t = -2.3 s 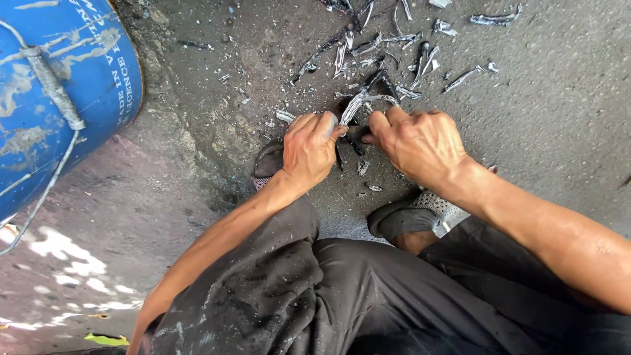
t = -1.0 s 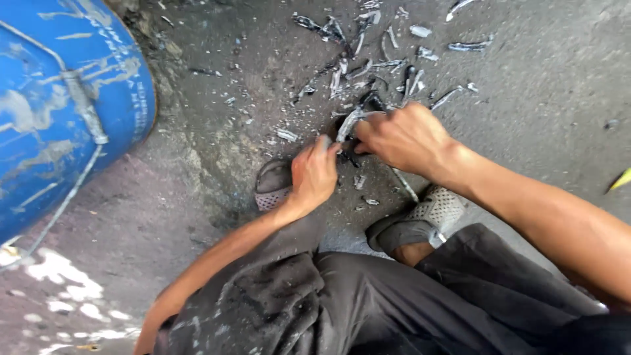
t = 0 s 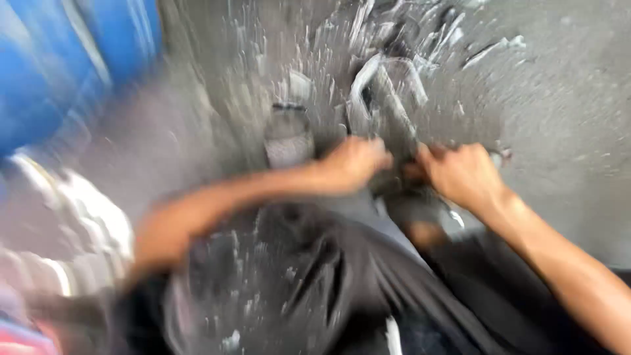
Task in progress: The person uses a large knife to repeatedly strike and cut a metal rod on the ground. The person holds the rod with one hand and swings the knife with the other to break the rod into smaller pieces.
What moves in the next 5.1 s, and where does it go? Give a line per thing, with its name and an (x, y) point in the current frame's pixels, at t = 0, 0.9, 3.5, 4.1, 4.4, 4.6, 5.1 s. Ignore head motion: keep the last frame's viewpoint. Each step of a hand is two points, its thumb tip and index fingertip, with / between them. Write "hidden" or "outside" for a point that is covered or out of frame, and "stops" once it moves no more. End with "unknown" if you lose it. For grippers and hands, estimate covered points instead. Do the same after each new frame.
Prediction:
large rusty knife blade: (402, 174) (378, 95) (478, 226) (443, 179) (457, 166) (438, 193) (400, 192)
paint-coated metal rod with pronged head: (399, 110) (399, 110) (416, 95) (421, 102) (410, 94) (403, 100) (414, 102)
left hand: (361, 222)/(359, 215) (361, 55)/(348, 34) (377, 136)/(365, 135) (375, 155)/(360, 153) (370, 150)/(359, 150) (365, 161)/(357, 165) (359, 173)/(340, 173)
right hand: (397, 215)/(407, 208) (396, 123)/(415, 120) (470, 254)/(476, 249) (436, 206)/(448, 191) (448, 196)/(437, 190) (441, 203)/(435, 193) (412, 213)/(427, 199)

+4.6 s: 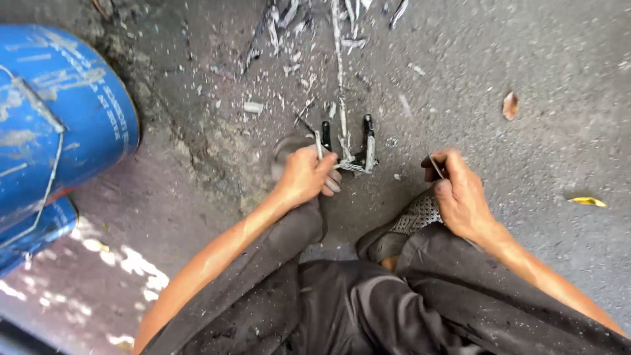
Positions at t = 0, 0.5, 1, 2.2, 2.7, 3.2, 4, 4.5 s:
large rusty knife blade: (432, 161) (380, 175) (372, 171) (343, 177) (331, 154) (422, 162) (446, 182) (426, 160)
paint-coated metal rod with pronged head: (340, 79) (344, 75) (337, 69) (299, 57) (286, 59) (288, 44) (313, 131) (309, 136)
left hand: (332, 155)/(334, 163) (321, 169)/(310, 176) (355, 186)/(338, 149) (321, 172)/(300, 174) (316, 157)/(310, 166) (308, 157)/(308, 137) (340, 150)/(332, 137) (344, 152)/(334, 145)
right hand: (437, 171)/(432, 163) (405, 196)/(427, 173) (386, 194)/(416, 172) (367, 202)/(391, 182) (354, 175)/(376, 152) (417, 202)/(417, 192) (428, 221)/(434, 219) (416, 196)/(429, 207)

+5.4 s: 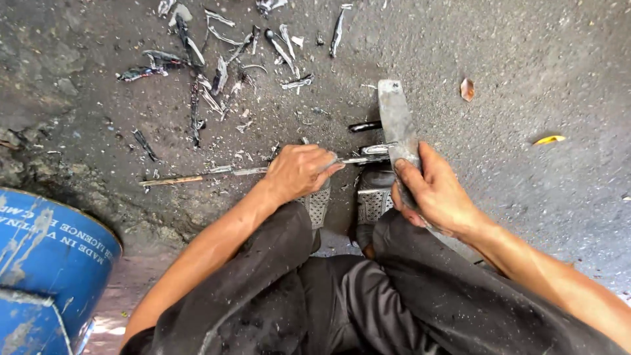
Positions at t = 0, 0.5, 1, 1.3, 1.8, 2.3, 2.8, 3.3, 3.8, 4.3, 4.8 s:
large rusty knife blade: (398, 133) (411, 166) (389, 140) (390, 164) (385, 159) (378, 168) (372, 153) (372, 134) (370, 131) (413, 113) (481, 118)
left hand: (340, 169)/(326, 167) (341, 170)/(326, 164) (339, 170)/(324, 164) (339, 167)/(321, 164) (337, 166)/(320, 163) (337, 166)/(319, 163) (335, 164)/(316, 161) (335, 164)/(319, 161) (334, 164)/(318, 159) (332, 175)/(315, 166) (361, 144)/(355, 167)
right hand: (396, 163)/(396, 166) (413, 195)/(411, 192) (384, 172)/(388, 174) (389, 188)/(392, 189) (379, 191)/(383, 193) (373, 189)/(375, 188) (371, 184)/(369, 181) (358, 168)/(364, 172) (352, 176)/(356, 170) (403, 166)/(409, 166) (465, 158)/(458, 157)

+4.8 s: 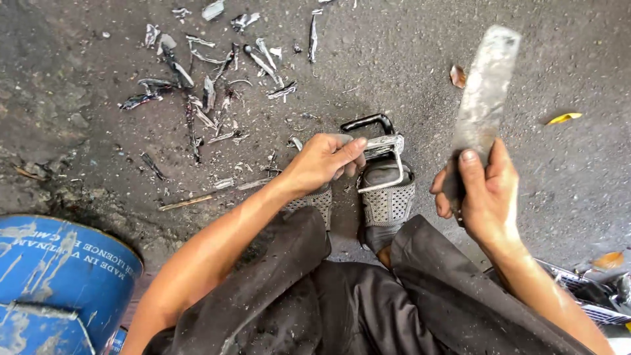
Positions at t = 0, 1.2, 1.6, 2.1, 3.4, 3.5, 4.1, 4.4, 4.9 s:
large rusty knife blade: (483, 104) (424, 112) (398, 113) (373, 119) (367, 128) (360, 125) (355, 122) (346, 113) (346, 117)
paint-coated metal rod with pronged head: (296, 175) (297, 167) (291, 170) (281, 175) stops
left hand: (361, 143)/(359, 166) (320, 169)/(300, 164) (324, 169)/(305, 165) stops
right hand: (469, 148)/(464, 148) (437, 162)/(447, 159) (420, 158)/(429, 159) (389, 166)/(396, 161) (374, 179)/(381, 190) (365, 168)/(371, 179) (369, 172)/(379, 165) (362, 162)/(375, 155) (367, 163)/(376, 160)

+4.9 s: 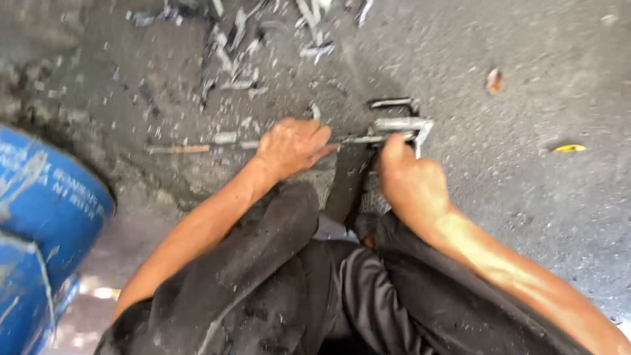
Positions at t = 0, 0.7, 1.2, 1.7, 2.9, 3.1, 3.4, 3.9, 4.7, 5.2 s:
large rusty knife blade: (383, 101) (379, 106) (355, 102) (446, 81) (474, 83) (475, 83) (474, 80) (507, 103) (484, 67) (442, 69)
paint-coated metal rod with pronged head: (296, 143) (293, 141) (292, 139) (295, 133) (292, 136) (294, 136) (295, 136) (296, 132) (276, 61) (217, 84)
left hand: (335, 150)/(319, 141) (335, 149)/(318, 141) (334, 147)/(316, 139) (346, 147)/(335, 118) (367, 131)/(370, 136) (370, 127)/(366, 134) (364, 128)/(357, 131) (356, 152)/(355, 128) (321, 114)/(309, 112) (275, 131)/(258, 135)
right hand: (387, 156)/(397, 156) (393, 158)/(408, 154) (390, 154)/(397, 156) (420, 139)/(420, 141) (427, 132)/(432, 130) (426, 132)/(433, 128) (424, 133)/(431, 129) (492, 170)/(494, 164) (479, 121)/(483, 105) (463, 109)/(483, 75)

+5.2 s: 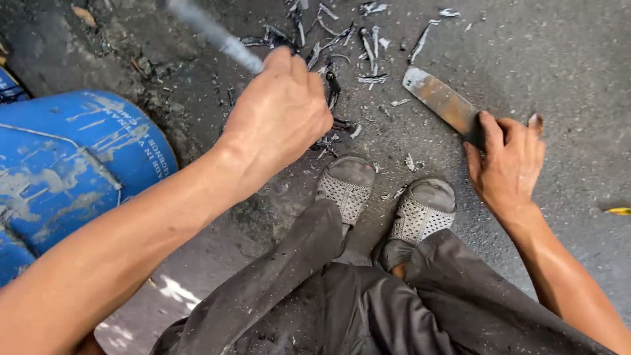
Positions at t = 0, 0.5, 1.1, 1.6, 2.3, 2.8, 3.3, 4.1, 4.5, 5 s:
large rusty knife blade: (449, 106) (423, 90) stops
paint-coated metal rod with pronged head: (261, 69) (256, 93) (232, 92) (233, 111) (241, 129) (265, 158) (275, 165) (278, 168) stops
left hand: (290, 105)/(278, 107) (295, 101)/(279, 97) (273, 95)/(259, 92) (277, 93)/(266, 105) (246, 131)/(254, 113) (274, 156)/(266, 148) (286, 161)/(282, 172) (288, 162)/(293, 174) (293, 161)/(295, 176) (291, 160)/(301, 167)
right hand: (467, 144)/(480, 111) (355, 134)/(353, 107) (350, 106)/(342, 123) (352, 86)/(356, 118) (382, 112)/(387, 96) (349, 144)/(349, 120) (335, 139)/(329, 125) (346, 127)/(345, 130) (336, 124)/(340, 125) (355, 106)/(356, 118)

